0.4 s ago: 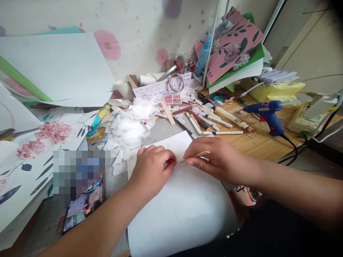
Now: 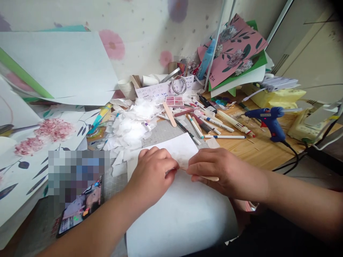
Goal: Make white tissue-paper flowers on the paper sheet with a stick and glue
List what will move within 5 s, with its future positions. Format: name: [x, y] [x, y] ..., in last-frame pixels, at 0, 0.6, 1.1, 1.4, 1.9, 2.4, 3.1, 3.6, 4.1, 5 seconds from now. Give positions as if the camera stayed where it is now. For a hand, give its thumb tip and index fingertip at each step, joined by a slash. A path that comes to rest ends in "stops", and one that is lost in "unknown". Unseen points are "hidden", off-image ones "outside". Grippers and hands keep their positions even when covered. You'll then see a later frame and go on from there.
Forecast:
pointed wooden craft stick: [201, 176] [210, 162] [215, 159] [217, 134] [144, 126] [152, 117] [187, 137] [189, 148] [209, 141] [200, 178]
small white tissue piece: hidden hidden hidden hidden [145, 132] [145, 130] [177, 156] [180, 164] stops
left hand: [171, 169]/[178, 172] [170, 173]/[177, 178] [170, 173]/[178, 179] [168, 172]/[178, 175] [186, 188]/[188, 193] [176, 184]/[174, 188] [168, 157]/[171, 161] [174, 162]/[172, 168] [173, 163]/[173, 167] [172, 167]/[180, 162]
right hand: [193, 178]/[188, 179] [200, 167]/[194, 168] [207, 165]/[200, 166] [209, 133]/[206, 142] [145, 133]/[142, 130] [148, 132]/[151, 132] [183, 151]/[188, 158] [186, 163]/[194, 165] [201, 139]/[200, 152] [198, 182]/[187, 182]

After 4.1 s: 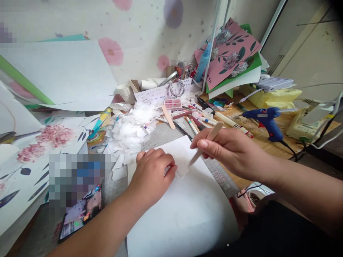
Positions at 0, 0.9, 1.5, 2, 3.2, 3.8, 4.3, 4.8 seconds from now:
pointed wooden craft stick: [206, 143] [199, 180] [205, 164] [208, 127] [186, 138] [189, 141] [186, 145] [209, 139]
small white tissue piece: hidden hidden hidden hidden [176, 150] [178, 155] [178, 158] [172, 160]
left hand: [172, 165]/[172, 170] [171, 169]/[179, 164] [171, 175]/[179, 180] [177, 187]/[188, 186] [170, 162]/[168, 157] [170, 164]/[169, 156] [170, 160]/[170, 165] [165, 156]/[164, 164]
right hand: [197, 142]/[197, 154] [197, 184]/[186, 184] [198, 166]/[193, 169] [200, 123]/[203, 137] [183, 156]/[185, 156] [185, 155]/[193, 157] [182, 157]/[192, 161] [201, 135]/[194, 147]

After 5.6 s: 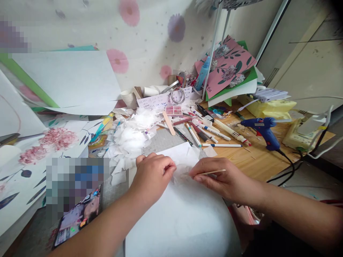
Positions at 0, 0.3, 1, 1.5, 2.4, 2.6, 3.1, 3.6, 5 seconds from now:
pointed wooden craft stick: [206, 173] [211, 165] [199, 175] [208, 176] [217, 148] [198, 152] [196, 148] [198, 166] [197, 159]
left hand: [171, 167]/[173, 172] [173, 167]/[176, 173] [173, 172]/[178, 173] [172, 179]/[178, 185] [171, 186]/[183, 187] [170, 185]/[183, 185] [169, 187]/[180, 189] [171, 186]/[178, 191] [168, 182]/[178, 182]
right hand: [196, 178]/[190, 180] [200, 168]/[196, 174] [190, 177]/[186, 180] [199, 180]/[191, 181] [207, 149]/[206, 160] [201, 151]/[202, 155] [197, 154]/[199, 157] [191, 165]/[188, 169] [188, 166]/[185, 161]

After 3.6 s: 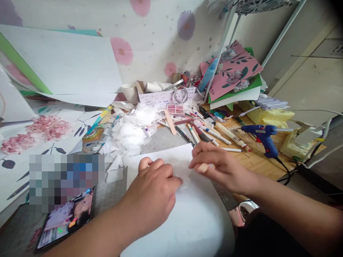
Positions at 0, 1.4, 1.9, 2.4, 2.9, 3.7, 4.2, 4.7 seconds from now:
pointed wooden craft stick: [203, 168] [200, 160] [201, 160] [215, 148] [199, 162] [204, 156] [198, 163] [198, 159]
left hand: [171, 187]/[177, 192] [169, 183]/[179, 183] [168, 178]/[183, 170] [169, 183]/[181, 182] [172, 184]/[176, 185] [167, 181]/[178, 183] [164, 178]/[169, 184] [163, 178]/[172, 182]
right hand: [196, 167]/[191, 170] [189, 167]/[187, 162] [188, 166]/[187, 161] [203, 147]/[189, 149] [186, 163]/[191, 169] [196, 149]/[199, 161] [186, 163]/[191, 170] [188, 153]/[195, 163]

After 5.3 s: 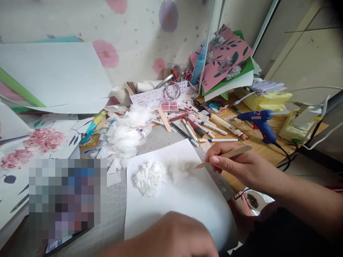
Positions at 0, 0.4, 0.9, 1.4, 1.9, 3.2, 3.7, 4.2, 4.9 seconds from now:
pointed wooden craft stick: [223, 157] [221, 181] [207, 187] [212, 196] [211, 202] hidden [239, 201] [200, 202] [197, 200]
right hand: [209, 158]/[208, 166] [204, 190]/[190, 193] [186, 194]/[187, 197] [192, 201]/[194, 207] [194, 208]/[196, 216] unknown

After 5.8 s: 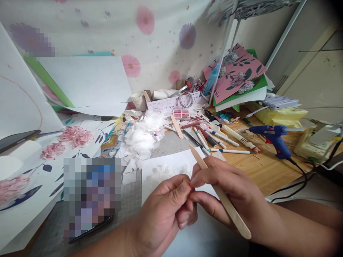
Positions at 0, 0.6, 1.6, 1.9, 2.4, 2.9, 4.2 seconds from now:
pointed wooden craft stick: [219, 191] [227, 192] [253, 159] [233, 186] [254, 186] [223, 167] [217, 167]
white paper sheet with tissue flowers: [190, 208] [190, 208] [190, 208] [190, 208] [183, 207] [183, 191] [183, 191]
left hand: [190, 180]/[188, 208] [193, 188]/[192, 220] [228, 254]/[232, 244] [214, 251]/[231, 232] [212, 249]/[222, 237] [198, 205]/[205, 202] [190, 197]/[192, 188]
right hand: [195, 196]/[193, 191] [202, 197]/[201, 195] [237, 161]/[232, 161] [231, 192]/[218, 186] [243, 184]/[233, 189] [219, 164]/[218, 172] [214, 168]/[211, 174]

